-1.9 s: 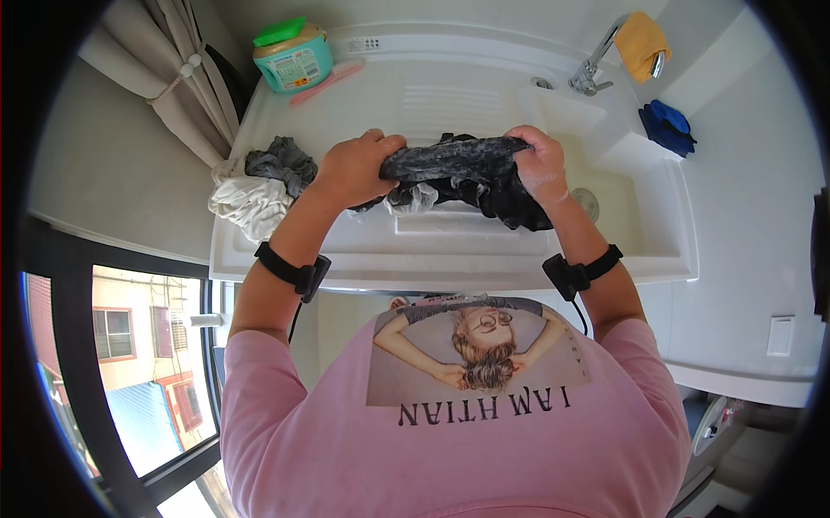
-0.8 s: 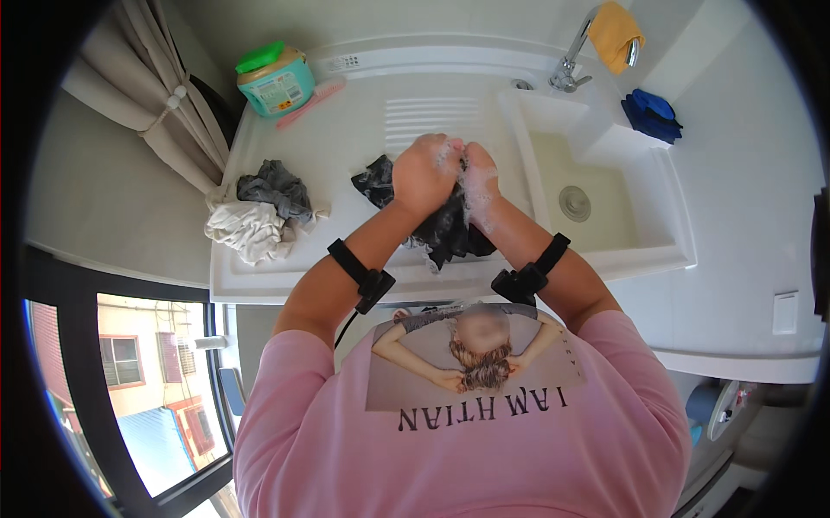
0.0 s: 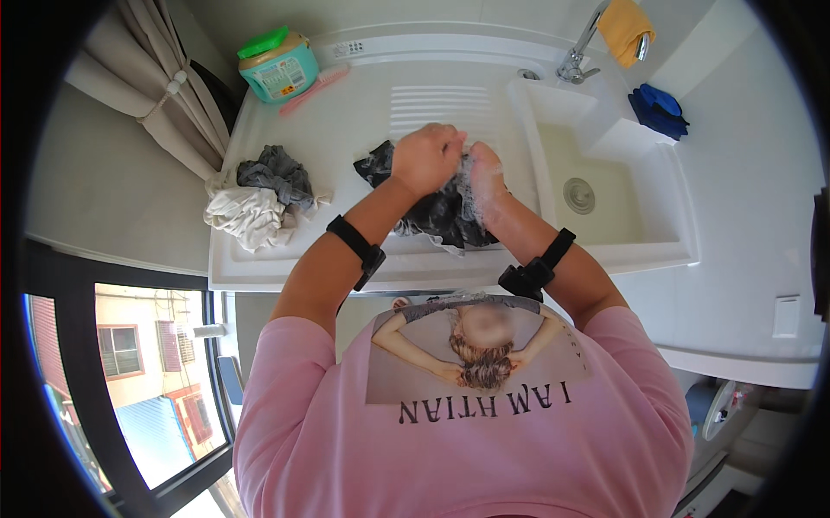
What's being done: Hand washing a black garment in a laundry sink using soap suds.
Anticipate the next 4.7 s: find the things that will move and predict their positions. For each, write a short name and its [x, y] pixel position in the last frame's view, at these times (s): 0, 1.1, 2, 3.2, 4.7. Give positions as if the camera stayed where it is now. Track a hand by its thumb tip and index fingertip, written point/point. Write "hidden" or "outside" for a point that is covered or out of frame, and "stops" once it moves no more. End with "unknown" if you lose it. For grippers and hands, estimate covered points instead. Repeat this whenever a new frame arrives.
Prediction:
black garment with white trim: [444, 207] [441, 198] [423, 185] [467, 160] [415, 181]
left hand: [472, 147]/[464, 152] [481, 160]/[471, 162] [390, 172]/[397, 151] [408, 165]/[437, 136] [451, 119]/[440, 131]
right hand: [470, 144]/[462, 150] [467, 143]/[453, 146] [463, 216]/[460, 150] [517, 144]/[525, 108] [454, 126]/[444, 131]

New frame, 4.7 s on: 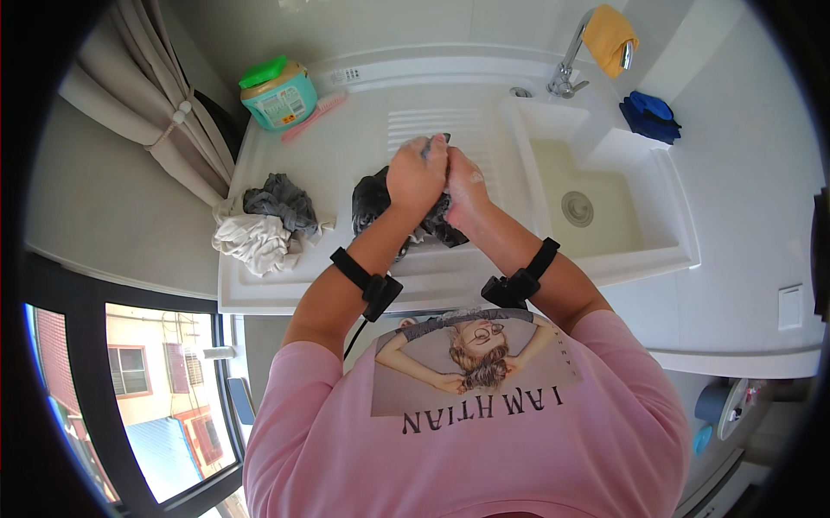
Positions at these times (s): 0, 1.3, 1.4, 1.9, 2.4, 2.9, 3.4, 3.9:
black garment with white trim: [412, 205] [372, 135] [373, 146] [409, 206] [414, 210] [418, 176] [423, 211] [398, 212]
left hand: [444, 143]/[434, 155] [270, 38]/[308, 31] [267, 59]/[296, 49] [352, 195]/[350, 160] [372, 218]/[363, 188] [367, 141]/[363, 121] [446, 153]/[439, 153] [459, 153]/[451, 163]
right hand: [448, 149]/[438, 155] [449, 156]/[447, 145] [481, 135]/[474, 130] [471, 186]/[488, 155] [458, 204]/[476, 188] [464, 147]/[455, 124] [448, 139]/[432, 151] [453, 151]/[439, 159]

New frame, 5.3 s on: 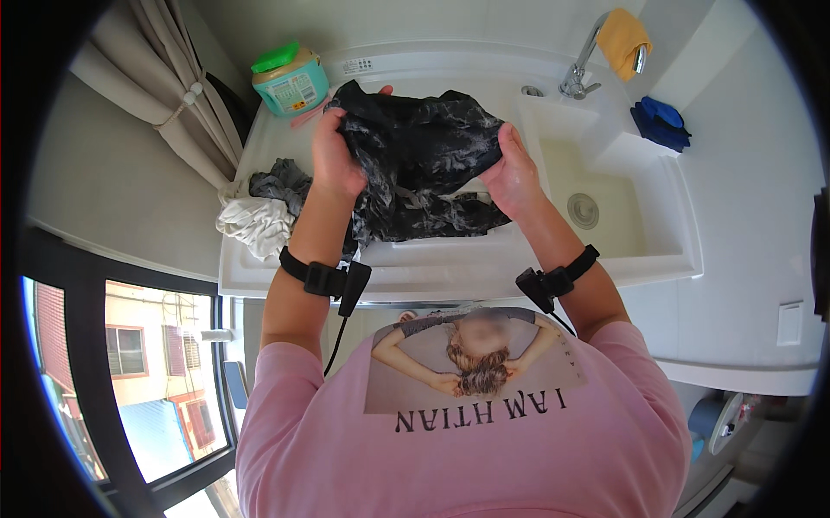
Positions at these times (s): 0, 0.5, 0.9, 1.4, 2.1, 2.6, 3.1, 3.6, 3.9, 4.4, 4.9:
black garment with white trim: [415, 158] [422, 202] [423, 207] [428, 208] [425, 214] [436, 212] [433, 204] [413, 204] [431, 205] [439, 200] [414, 198]
left hand: [347, 106]/[370, 84] [440, 126]/[434, 135] [445, 126]/[437, 146] [443, 133]/[429, 146] [428, 175]/[431, 159] [442, 205]/[436, 179] [438, 145]/[422, 122] [493, 180]/[489, 164] [472, 170]/[468, 141] [452, 131]/[457, 128] [501, 124]/[487, 137]
right hand: [503, 123]/[485, 123] [451, 122]/[433, 140] [459, 131]/[445, 146] [458, 140]/[448, 147] [471, 191]/[484, 187] [513, 223]/[518, 187] [519, 173]/[529, 149] [489, 174]/[497, 154] [492, 162]/[496, 147] [507, 126]/[492, 130] [497, 125]/[477, 128]

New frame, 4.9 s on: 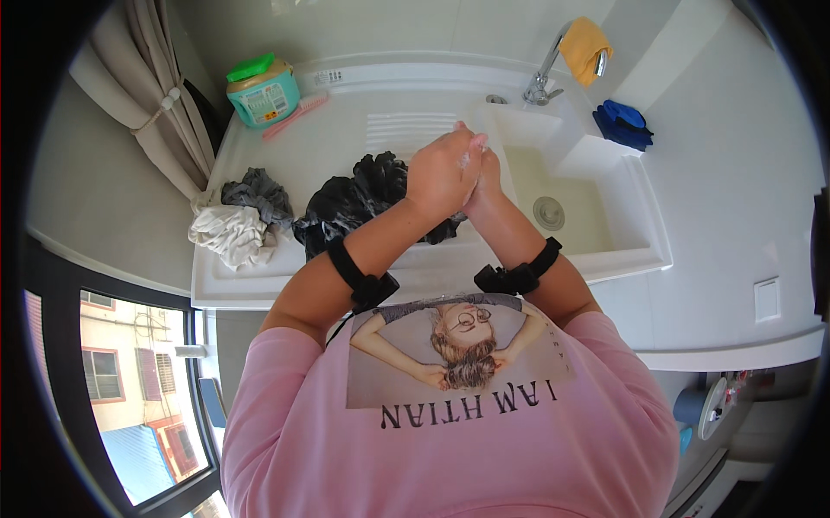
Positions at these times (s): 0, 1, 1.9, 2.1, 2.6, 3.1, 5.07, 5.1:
black garment with white trim: [383, 201] [406, 205] [403, 176] [405, 155] [389, 179] [373, 207] [385, 202] [381, 204]
left hand: [466, 125]/[453, 139] [434, 106]/[432, 127] [398, 126]/[404, 116] [415, 53]/[429, 42] [354, 106]/[393, 97] [454, 178]/[442, 155] [466, 174]/[456, 150] [451, 163]/[441, 150]
right hand: [462, 128]/[442, 132] [444, 138]/[438, 142] [592, 108]/[575, 99] [512, 116]/[492, 121] [441, 144]/[426, 148] [438, 147]/[411, 149] [455, 136]/[439, 143] [449, 138]/[434, 146]

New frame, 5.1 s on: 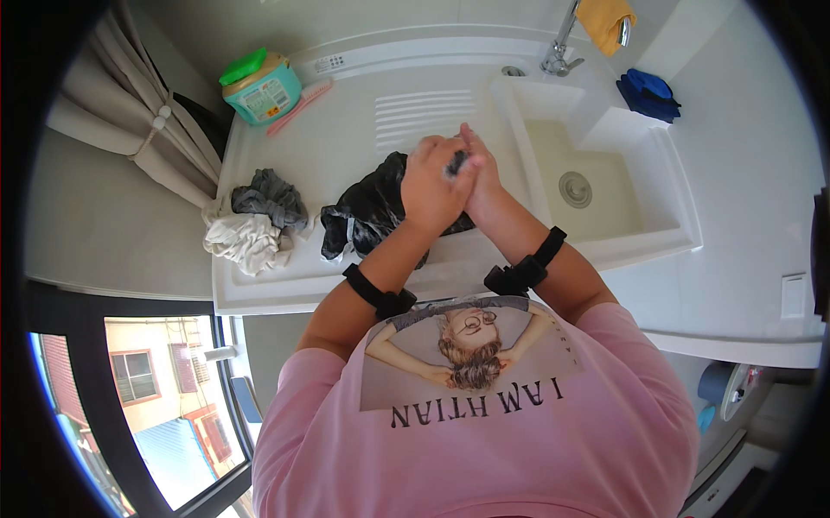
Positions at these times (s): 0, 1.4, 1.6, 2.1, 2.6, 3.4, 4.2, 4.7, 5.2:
black garment with white trim: [392, 202] [405, 197] [406, 186] [407, 198] [392, 201] [390, 202] [392, 150] [428, 176] [431, 180]
left hand: [463, 153]/[451, 138] [393, 113]/[379, 125] [385, 112]/[379, 112] [427, 150]/[418, 106] [472, 142]/[451, 151] [454, 139]/[439, 141] [316, 48]/[336, 58] [365, 151]/[364, 140] [435, 212]/[420, 167]
right hand: [460, 124]/[443, 134] [445, 137]/[444, 149] [469, 145]/[469, 146] [448, 137]/[432, 139] [454, 121]/[441, 136] [444, 136]/[434, 141] [399, 215]/[401, 168] [469, 165]/[454, 127] [428, 187]/[435, 160]

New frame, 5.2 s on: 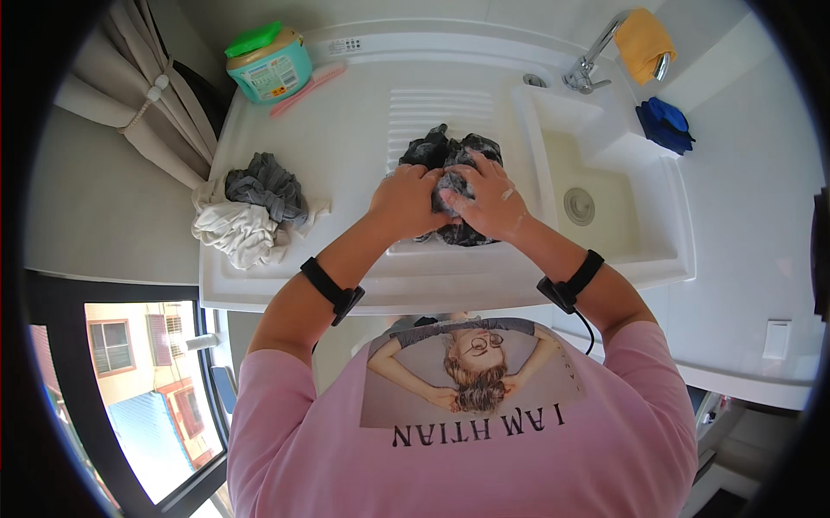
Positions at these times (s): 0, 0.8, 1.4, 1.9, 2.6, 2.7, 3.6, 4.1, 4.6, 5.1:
black garment with white trim: [450, 184] [463, 189] [450, 193] [450, 193] [474, 190] [466, 192] [469, 190] [464, 194] [457, 198] [457, 199]
left hand: [449, 218]/[440, 168] [442, 177]/[432, 161] [433, 177]/[425, 164] [434, 176]/[424, 164] [447, 175]/[439, 164] [438, 176]/[431, 166] stops
right hand: [446, 192]/[455, 163] [438, 128]/[451, 125] [452, 173]/[450, 157] [450, 187]/[450, 174] [462, 135]/[465, 128] [454, 154]/[456, 149] [460, 150]/[464, 144] [457, 162]/[462, 154] [458, 181]/[460, 169] [461, 186]/[468, 175]

